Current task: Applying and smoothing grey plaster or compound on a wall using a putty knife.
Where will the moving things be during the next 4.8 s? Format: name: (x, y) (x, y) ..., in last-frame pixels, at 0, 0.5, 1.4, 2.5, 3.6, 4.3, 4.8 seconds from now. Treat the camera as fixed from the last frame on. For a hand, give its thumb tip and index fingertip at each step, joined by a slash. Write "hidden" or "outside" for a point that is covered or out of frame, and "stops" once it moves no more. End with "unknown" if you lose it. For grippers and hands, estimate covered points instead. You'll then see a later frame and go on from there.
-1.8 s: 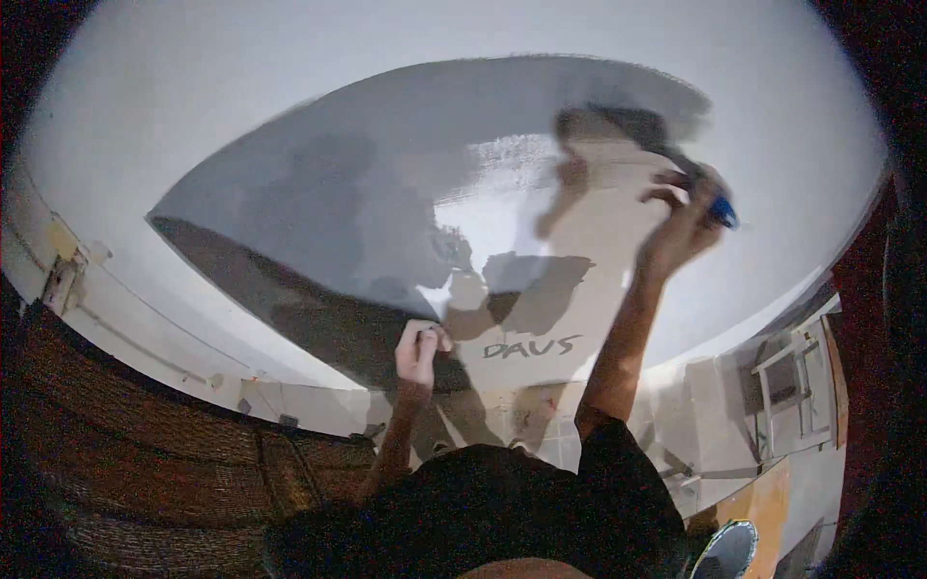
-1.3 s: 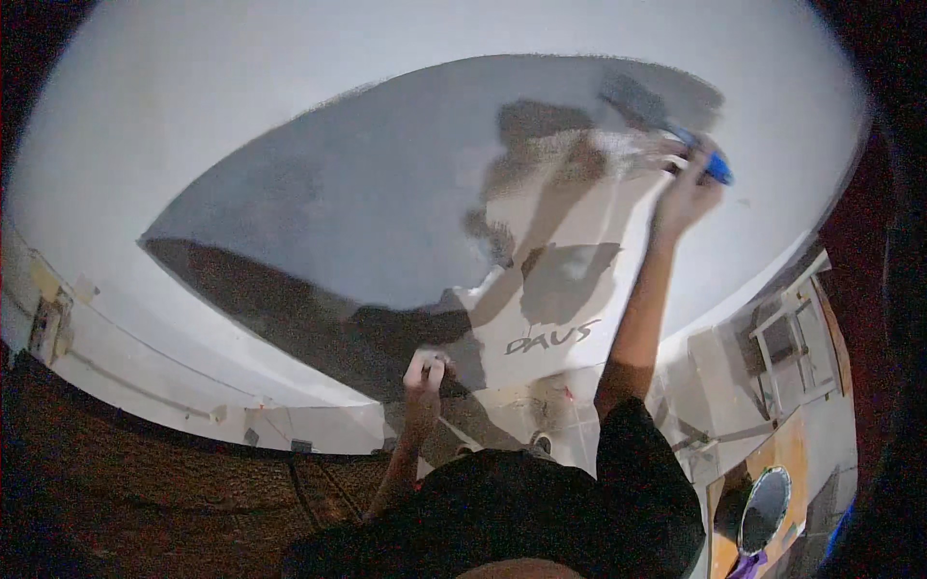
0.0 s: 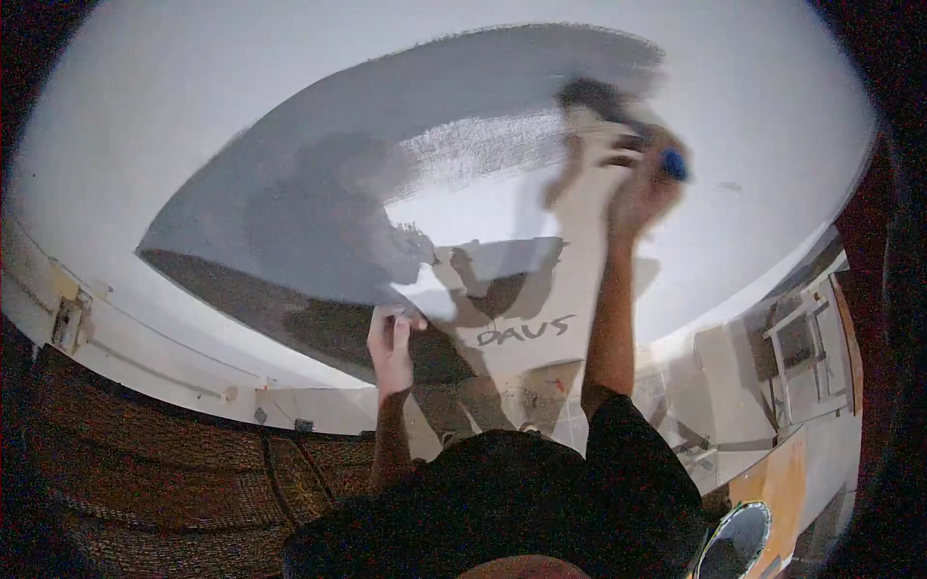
paintbrush with blue handle: (634, 127) (482, 178) (512, 179) (343, 237) (633, 197) (551, 219) (687, 185)
left hand: (404, 317)/(408, 316) (451, 327)/(455, 325) (365, 356)/(372, 357) (326, 363)/(338, 361) (371, 348)/(379, 351) (415, 340)/(423, 341) (412, 348)/(421, 352)
right hand: (657, 142)/(644, 132) (518, 185)/(508, 181) (531, 195)/(521, 195) (361, 247)/(363, 244) (620, 219)/(618, 215) (524, 248)/(531, 238) (685, 203)/(683, 198)

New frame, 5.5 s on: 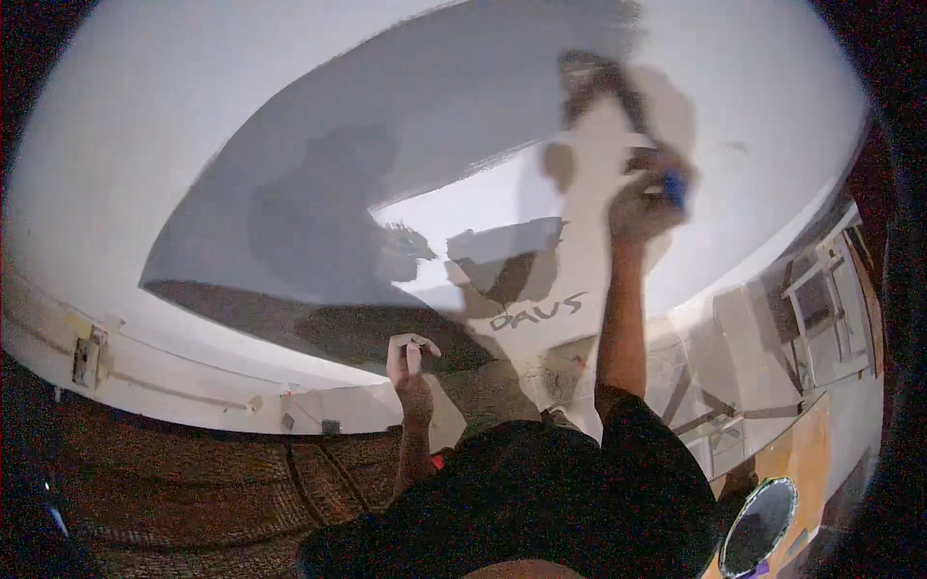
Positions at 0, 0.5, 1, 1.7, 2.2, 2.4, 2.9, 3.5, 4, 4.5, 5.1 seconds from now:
paintbrush with blue handle: (645, 133) (704, 130) (694, 117) (720, 118) (707, 153) (581, 160) (593, 163) (571, 199) (569, 209) (538, 202) (546, 211)
left hand: (411, 344)/(422, 344) (423, 337)/(434, 339) (424, 336)/(436, 340) (432, 348)/(441, 349) (423, 349)/(433, 351) (416, 349)/(427, 351) (356, 379)/(356, 370) (300, 383)/(310, 384) (307, 374)/(321, 376) (341, 363)/(350, 361) (376, 370)/(388, 371)
right hand: (647, 158)/(646, 151) (702, 143)/(697, 136) (708, 126)/(700, 120) (714, 124)/(713, 119) (708, 165)/(704, 158) (592, 194)/(586, 179) (585, 182)/(583, 176) (574, 209)/(575, 209) (565, 221)/(565, 214) (544, 225)/(547, 217) (531, 241)/(536, 234)

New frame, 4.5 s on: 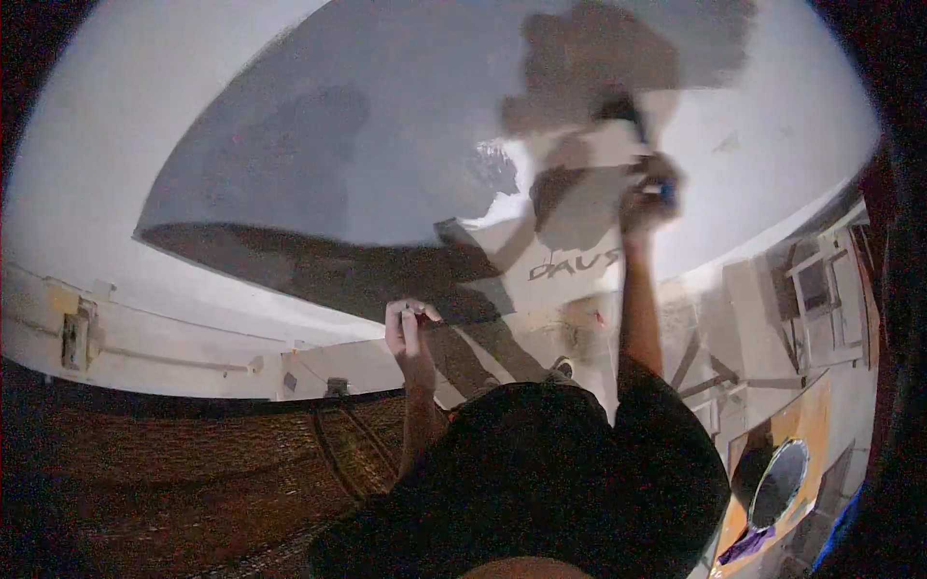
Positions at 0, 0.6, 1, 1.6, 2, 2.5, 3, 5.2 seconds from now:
paintbrush with blue handle: (642, 145) (623, 157) (490, 204) (723, 224) (575, 293) (518, 202) (715, 171) (455, 213)
left hand: (407, 311)/(417, 308) (449, 317)/(461, 319) (460, 308)/(470, 310) (465, 326)/(475, 328) (567, 312)/(584, 304) (521, 223)/(543, 205) (714, 191)/(728, 196) (470, 228)/(491, 208)
right hand: (646, 168)/(649, 161) (608, 184)/(611, 179) (485, 247)/(471, 224) (740, 245)/(729, 236) (594, 318)/(583, 312) (535, 241)/(529, 226) (729, 195)/(715, 188) (482, 245)/(473, 226)

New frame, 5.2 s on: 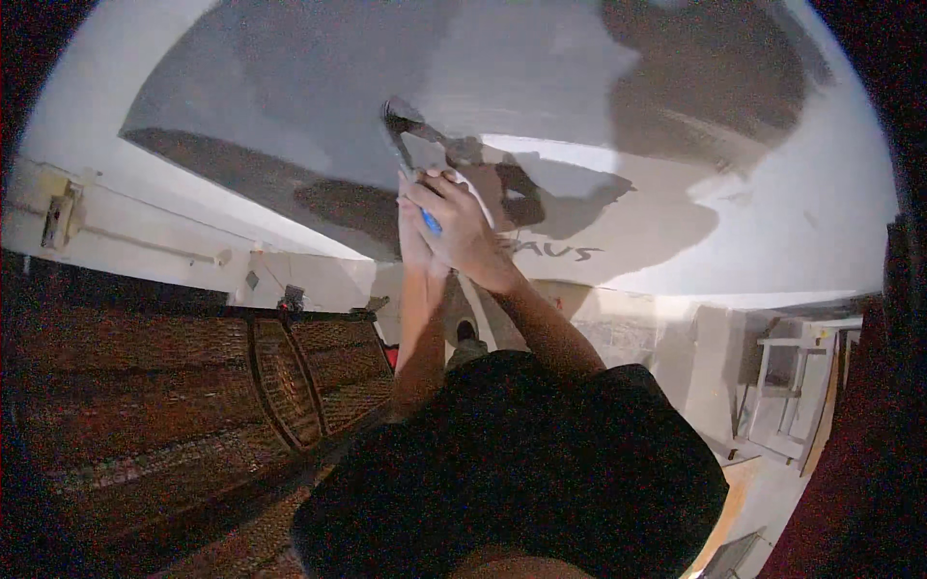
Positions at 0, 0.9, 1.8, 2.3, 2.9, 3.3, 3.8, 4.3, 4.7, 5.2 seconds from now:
paintbrush with blue handle: (410, 168) (634, 174) (659, 167) (402, 147) (387, 114) (465, 65) (545, 101) (777, 196) (505, 96) (436, 127)
left hand: (424, 187)/(453, 173) (648, 199)/(638, 194) (643, 167)/(668, 175) (386, 161)/(414, 147) (384, 130)/(427, 128) (407, 207)/(434, 213) (422, 242)/(437, 248) (411, 254)/(422, 258) (398, 245)/(410, 248) (382, 261)/(393, 268)
right hand: (425, 209)/(419, 188) (618, 228)/(627, 200) (639, 196)/(652, 185) (403, 193)/(396, 158) (391, 160)/(393, 147) (492, 91)/(488, 80) (563, 143)/(550, 131) (784, 234)/(777, 206) (519, 132)/(520, 117) (442, 168)/(444, 146)

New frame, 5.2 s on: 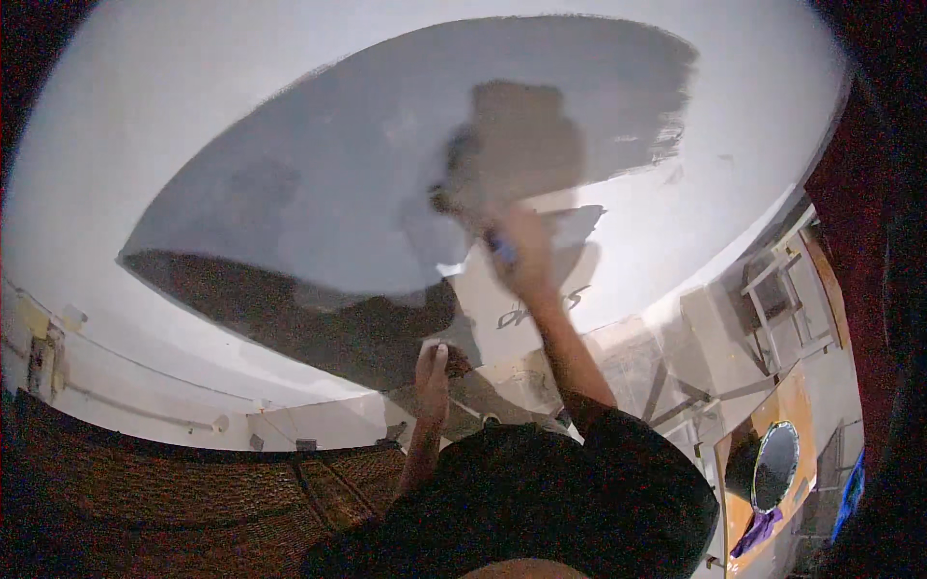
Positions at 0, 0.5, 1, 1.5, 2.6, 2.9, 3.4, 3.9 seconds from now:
paintbrush with blue handle: (475, 203) (621, 183) (619, 201) (494, 256) (470, 273) (603, 227) (506, 263) (622, 237)
left hand: (442, 345)/(451, 350) (431, 353)/(442, 356) (428, 350)/(441, 352) (456, 345)/(466, 346) (443, 340)/(455, 343) (459, 329)/(477, 333) (466, 327)/(490, 321) (479, 383)/(505, 370)
right hand: (488, 234)/(487, 215) (611, 208)/(609, 201) (614, 223)/(611, 211) (505, 284)/(502, 271) (501, 288)/(500, 278) (604, 255)/(602, 247) (522, 292)/(516, 281) (627, 259)/(623, 258)

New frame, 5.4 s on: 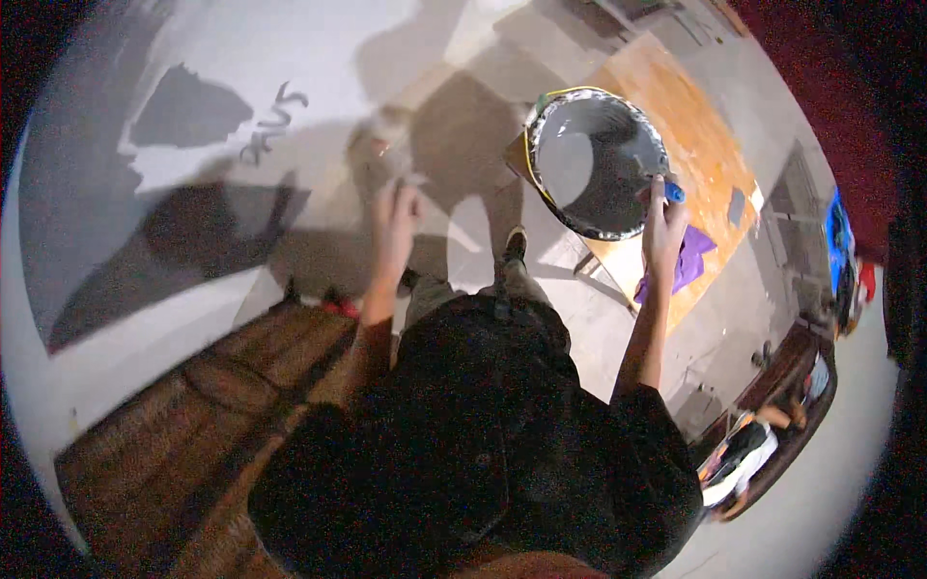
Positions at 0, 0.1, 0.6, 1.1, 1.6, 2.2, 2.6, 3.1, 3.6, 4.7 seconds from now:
paintbrush with blue handle: (659, 188) (640, 171) (596, 155) (599, 168) (623, 159) (623, 154) (636, 162) (595, 112) (342, 109) (120, 194)
left hand: (411, 184)/(420, 186) (474, 185)/(479, 186) (533, 182)/(523, 175) (533, 184)/(529, 181) (532, 183)/(530, 180) (525, 190)/(524, 188) (504, 187)/(503, 184) (398, 205)/(404, 199) (277, 270)/(283, 262) (176, 297)/(180, 290)
right hand: (655, 185)/(651, 181) (640, 177)/(638, 169) (599, 153)/(599, 148) (598, 158)/(595, 153) (622, 149)/(616, 152) (625, 144)/(617, 150) (674, 155)/(660, 160) (644, 115)/(624, 134) (387, 96)/(372, 105) (127, 186)/(125, 186)

